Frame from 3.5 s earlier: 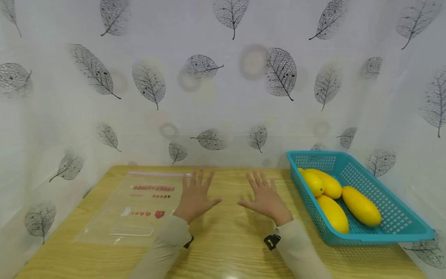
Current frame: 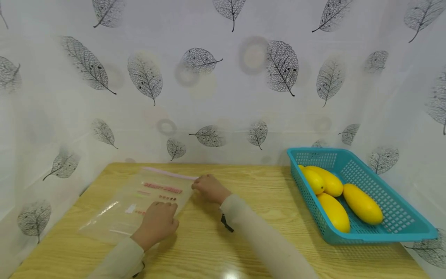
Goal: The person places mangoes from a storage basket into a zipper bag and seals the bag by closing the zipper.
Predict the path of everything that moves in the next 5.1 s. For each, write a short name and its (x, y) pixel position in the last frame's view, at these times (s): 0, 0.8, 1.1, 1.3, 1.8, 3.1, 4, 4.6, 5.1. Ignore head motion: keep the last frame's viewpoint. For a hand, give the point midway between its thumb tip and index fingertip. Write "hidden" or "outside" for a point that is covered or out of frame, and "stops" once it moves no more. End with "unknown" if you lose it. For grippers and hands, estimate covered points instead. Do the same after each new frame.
clear zipper bag with red print: (142, 205) (152, 209) (152, 210) (154, 210) (161, 214) (180, 209) (172, 213) (189, 202) (187, 202)
left hand: (172, 219) (174, 221) (188, 212) (192, 212) (193, 217) (189, 225) (208, 223) (200, 219) (200, 219)
right hand: (194, 192) (208, 193) (205, 200) (206, 204) (205, 213) (224, 204) (216, 207) (220, 200) (226, 192)

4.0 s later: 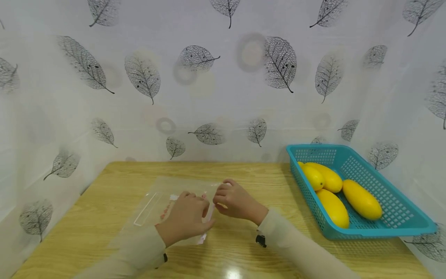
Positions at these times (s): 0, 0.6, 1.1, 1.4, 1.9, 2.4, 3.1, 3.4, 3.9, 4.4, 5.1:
clear zipper bag with red print: (171, 211) (188, 200) (186, 200) (187, 202) (189, 200) (188, 198) (190, 197) (189, 197) (188, 195) (189, 192) (192, 199)
left hand: (207, 220) (199, 216) (199, 216) (207, 209) (214, 199) (211, 196) (213, 192) (213, 190) (203, 181) (191, 171) (202, 176)
right hand: (215, 205) (219, 198) (225, 190) (224, 186) (224, 181) (222, 178) (223, 184) (221, 185) (224, 187) (229, 189) (229, 189)

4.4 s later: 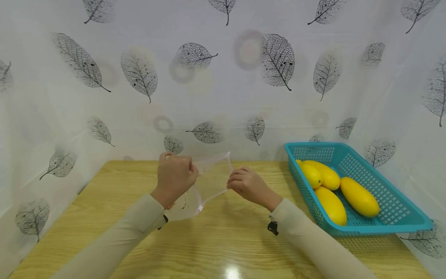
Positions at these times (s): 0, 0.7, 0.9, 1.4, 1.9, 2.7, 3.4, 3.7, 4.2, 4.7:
clear zipper bag with red print: (187, 191) (190, 198) (191, 199) (192, 202) (189, 204) (192, 200) stops
left hand: (189, 170) (200, 175) (204, 178) (206, 185) (206, 182) (202, 174) (208, 174) (209, 171) stops
right hand: (227, 188) (227, 188) (229, 186) (231, 186) (228, 195) (235, 188) (234, 182) (237, 180) (238, 183) (236, 184)

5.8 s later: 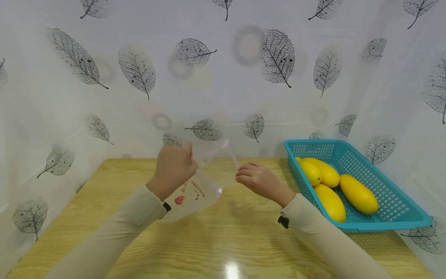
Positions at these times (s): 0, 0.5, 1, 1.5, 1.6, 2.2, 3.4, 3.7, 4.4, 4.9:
clear zipper bag with red print: (191, 186) (191, 191) (192, 195) stops
left hand: (187, 161) (192, 165) (200, 168) stops
right hand: (237, 180) (233, 182) (233, 182) (231, 183) (231, 183) (231, 183) (249, 158) (266, 148) (303, 148) (307, 156)

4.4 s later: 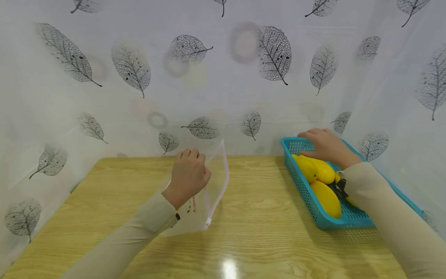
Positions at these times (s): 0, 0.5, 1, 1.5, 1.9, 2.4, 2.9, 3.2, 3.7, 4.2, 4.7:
right hand: (299, 146) (303, 153) (303, 161) (301, 164) (303, 162) (300, 161) (300, 164) (300, 162) (300, 161) (302, 165) (306, 167)

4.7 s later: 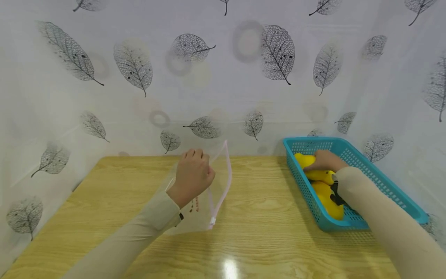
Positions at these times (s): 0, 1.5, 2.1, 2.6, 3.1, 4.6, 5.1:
yellow mango: (309, 164) (314, 163) (315, 159) (311, 155) (303, 152) (266, 154) (256, 159)
right hand: (309, 168) (316, 165) (316, 159) (313, 156) (305, 152) (268, 154) (259, 158)

